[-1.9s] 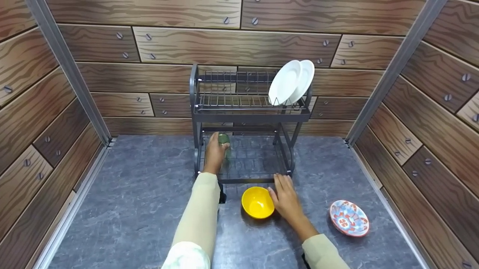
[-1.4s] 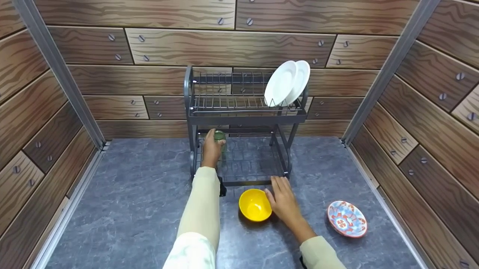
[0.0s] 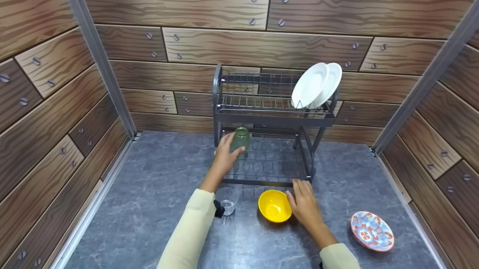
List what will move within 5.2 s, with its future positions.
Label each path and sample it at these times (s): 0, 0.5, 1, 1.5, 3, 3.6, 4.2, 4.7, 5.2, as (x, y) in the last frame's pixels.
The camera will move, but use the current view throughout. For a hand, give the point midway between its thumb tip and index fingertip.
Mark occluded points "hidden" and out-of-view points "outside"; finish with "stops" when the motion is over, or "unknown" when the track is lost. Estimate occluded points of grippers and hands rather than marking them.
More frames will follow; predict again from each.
clear drinking glass: (228, 209) (228, 209) (228, 209) (227, 210) (258, 199) (279, 189) (291, 169) (288, 161) (288, 163)
left hand: (246, 144) (244, 174) (240, 196) (237, 199) (262, 195) (257, 183) (251, 185) (251, 188) unknown
right hand: (296, 188) (296, 189) (296, 189) (296, 188) (279, 203) (296, 188) (300, 168) (292, 161) (296, 161)

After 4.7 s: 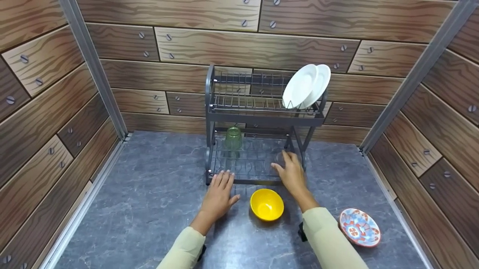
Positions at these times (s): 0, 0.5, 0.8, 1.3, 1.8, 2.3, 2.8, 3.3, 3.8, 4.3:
clear drinking glass: (279, 160) (279, 162) (279, 160) (279, 159) (279, 153) (278, 146) (277, 141) stops
right hand: (284, 160) (287, 160) (286, 158) (287, 155) (287, 152) (285, 146) (282, 143) (283, 142) (287, 141) (296, 159)

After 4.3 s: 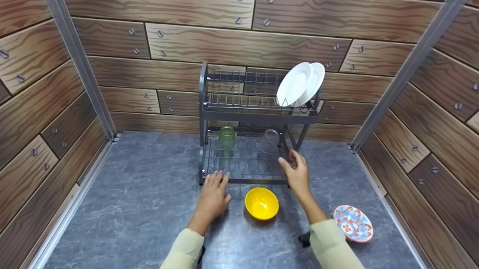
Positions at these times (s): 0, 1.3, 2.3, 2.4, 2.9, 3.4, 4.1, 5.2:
yellow bowl: (261, 203) (261, 204) (262, 203) (263, 202) (274, 189) (278, 164) stops
right hand: (291, 157) (283, 201) (283, 201) (284, 200) (296, 186) (298, 161) (297, 160) (294, 162)

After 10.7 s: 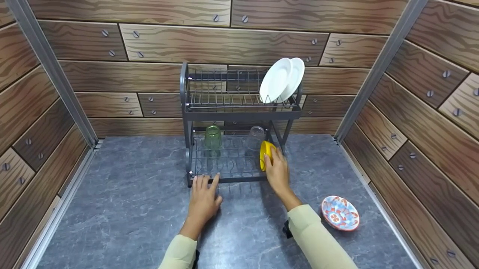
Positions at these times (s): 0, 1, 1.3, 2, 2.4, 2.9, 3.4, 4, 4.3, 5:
red and blue patterned bowl: (340, 213) (340, 213) (340, 213) (340, 213) (340, 213) (340, 213) (340, 213) (340, 213) (339, 213) (317, 209)
right hand: (275, 154) (279, 155) (280, 155) (300, 166) (338, 189) (364, 214) (360, 218) (358, 219) (357, 220) (335, 215)

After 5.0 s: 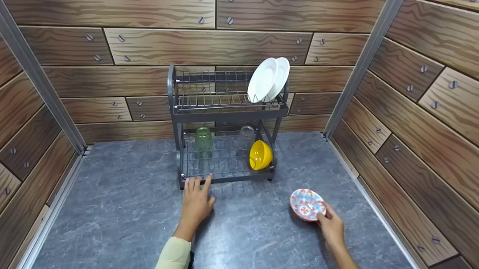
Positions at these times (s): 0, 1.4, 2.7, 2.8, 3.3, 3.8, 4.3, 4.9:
red and blue patterned bowl: (308, 205) (250, 206) (244, 208) (243, 208) (241, 212) (239, 213) (238, 212) (245, 213)
right hand: (326, 209) (270, 205) (264, 203) stops

